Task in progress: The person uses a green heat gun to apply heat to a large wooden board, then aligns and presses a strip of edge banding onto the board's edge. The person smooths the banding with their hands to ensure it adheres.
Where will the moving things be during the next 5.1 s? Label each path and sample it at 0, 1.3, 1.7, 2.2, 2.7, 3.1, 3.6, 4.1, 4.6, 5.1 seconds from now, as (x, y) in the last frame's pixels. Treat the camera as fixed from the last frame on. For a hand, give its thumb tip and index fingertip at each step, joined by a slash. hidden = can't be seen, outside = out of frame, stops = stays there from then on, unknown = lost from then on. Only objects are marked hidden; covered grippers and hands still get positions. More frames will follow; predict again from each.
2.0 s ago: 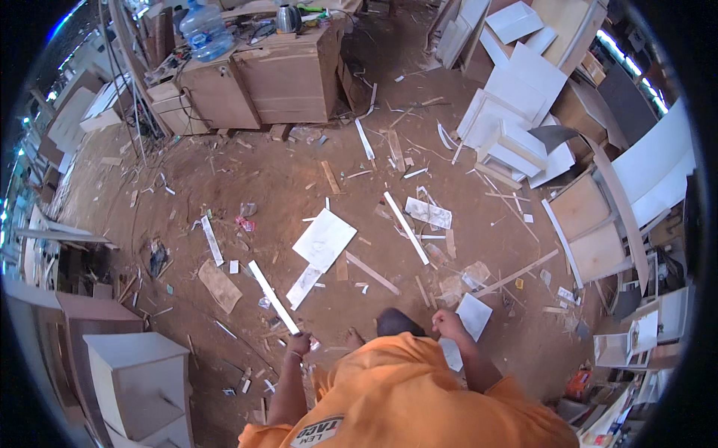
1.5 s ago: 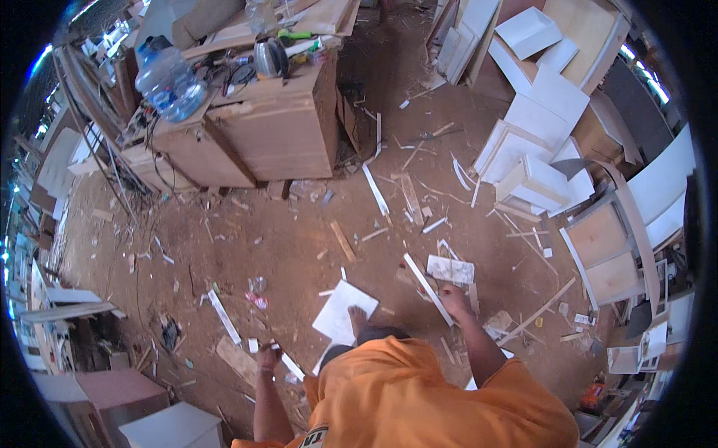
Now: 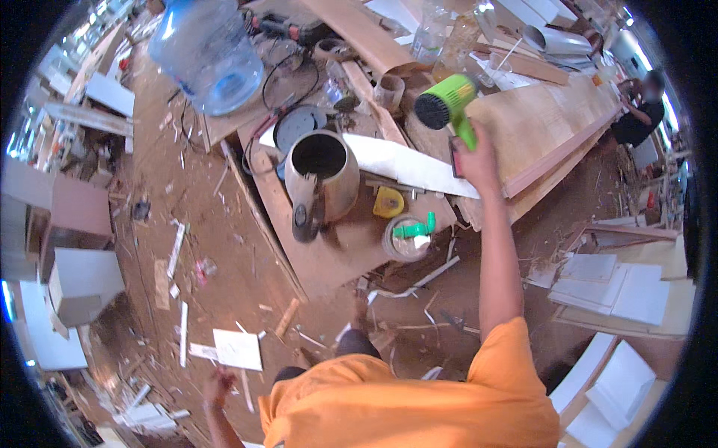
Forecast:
green heat gun: (451, 99) hidden hidden hidden outside outside outside outside outside outside
right hand: (457, 140)/(472, 120) (292, 359)/(300, 351) outside (184, 389)/(185, 385) outside outside (163, 446)/(163, 447) outside outside outside

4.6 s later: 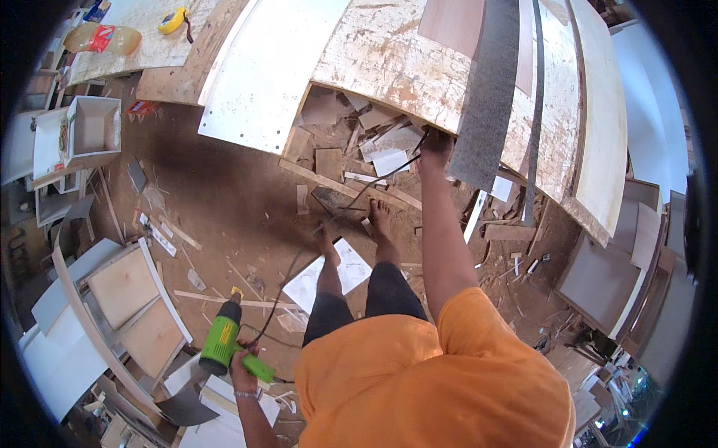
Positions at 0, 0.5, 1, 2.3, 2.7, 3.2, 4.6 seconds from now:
green heat gun: (224, 339) (252, 269) (262, 242) (398, 264) (534, 307) (557, 335) (633, 232)
left hand: (245, 351)/(241, 342) (274, 284)/(268, 275) (280, 259)/(278, 250) (398, 290)/(384, 273) (521, 332)/(517, 316) (432, 149)/(440, 157) (539, 229)/(531, 228)
right hand: (425, 126)/(432, 120) (428, 141)/(425, 139) (464, 115)/(466, 111) (401, 330)/(404, 319) (498, 336)/(508, 316) (537, 343)/(542, 338) (636, 262)/(632, 252)

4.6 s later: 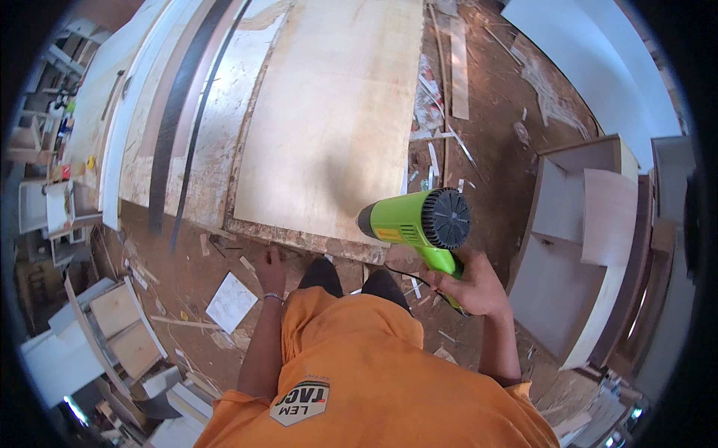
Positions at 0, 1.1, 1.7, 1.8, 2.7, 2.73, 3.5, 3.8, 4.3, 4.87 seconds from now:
green heat gun: (413, 222) (414, 227) (399, 219) (395, 216) (436, 240) (437, 239) (428, 229) (430, 229) (437, 227) (435, 233)
left hand: (278, 250)/(279, 250) (321, 235)/(314, 230) (316, 183)/(311, 165) (317, 187)/(314, 166) (356, 194)/(362, 175) (355, 193)/(361, 174) (348, 189)/(352, 170) (348, 188)/(350, 168) (348, 185)/(351, 170) (349, 182)/(350, 160)
right hand: (432, 278)/(435, 257) (410, 285)/(421, 260) (404, 274)/(417, 237) (403, 272)/(416, 234) (434, 297)/(447, 259) (433, 297)/(447, 258) (429, 286)/(439, 248) (429, 284)/(438, 249) (433, 285)/(448, 253) (439, 293)/(449, 268)

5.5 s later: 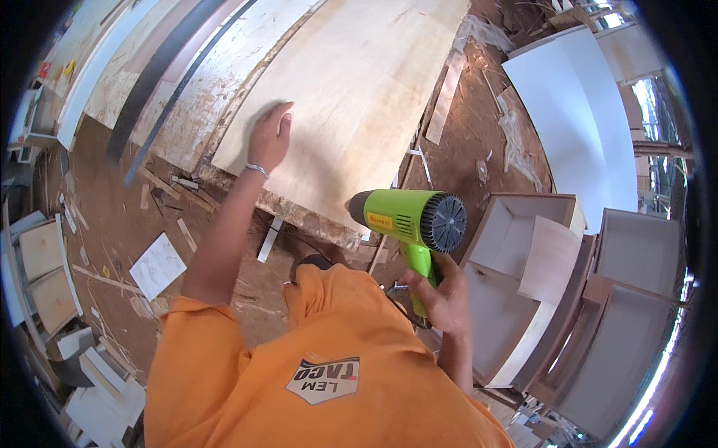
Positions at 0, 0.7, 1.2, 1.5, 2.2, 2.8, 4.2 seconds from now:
green heat gun: (406, 218) (379, 201) (371, 202) (371, 202) (380, 207) (392, 213) (417, 229)
right hand: (408, 274)/(417, 255) (394, 255)/(402, 235) (389, 257)/(396, 236) (388, 258)/(393, 237) (392, 262)/(400, 240) (402, 265)/(409, 245) (426, 279)/(433, 263)

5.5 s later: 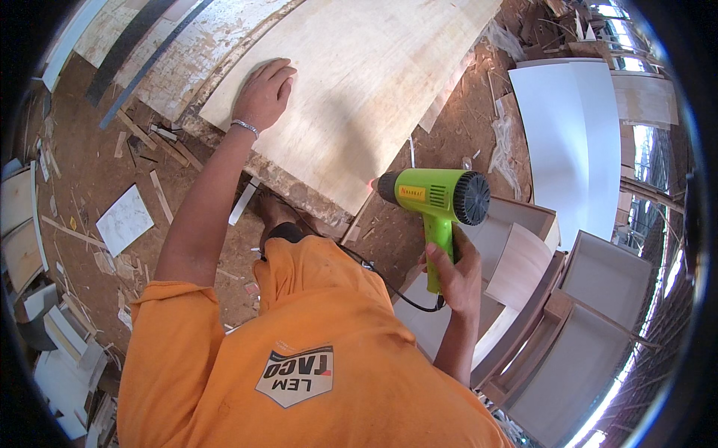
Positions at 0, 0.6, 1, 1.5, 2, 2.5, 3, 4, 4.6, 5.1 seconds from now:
green heat gun: (433, 196) (434, 190) (420, 187) (414, 180) (404, 165) (401, 146) (390, 147) (385, 164) (393, 181) (408, 180)
right hand: (431, 245)/(436, 229) (432, 239)/(437, 224) (422, 241)/(427, 224) (417, 235)/(423, 217) (409, 222)/(414, 205) (404, 201)/(411, 183) (397, 202)/(403, 184) (393, 222)/(399, 200) (390, 242)/(400, 218) (419, 239)/(422, 215)

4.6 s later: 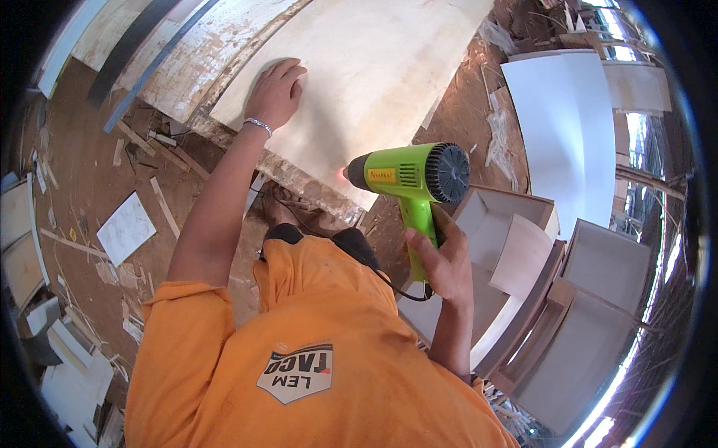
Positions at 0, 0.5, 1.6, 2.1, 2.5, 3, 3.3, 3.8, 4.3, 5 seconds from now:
green heat gun: (408, 176) (423, 174) (427, 179) (466, 134) (455, 131) (459, 136) (458, 144) (464, 136) (444, 100) (456, 90)
left hand: (296, 82)/(301, 70) (292, 81)/(299, 68) (291, 133)/(289, 115) (403, 260)/(397, 254) (214, 200)/(194, 198) (303, 134)/(302, 135) (300, 127)/(304, 141) (273, 124)/(282, 116) (257, 135)/(261, 128) (279, 146)/(274, 135)
right hand: (410, 234)/(416, 211) (436, 230)/(435, 208) (444, 229)/(440, 211) (475, 178)/(463, 162) (478, 174)/(468, 156) (483, 181)/(469, 169) (473, 190)/(464, 175) (476, 183)/(462, 169) (467, 146)/(451, 134) (480, 132)/(464, 118)

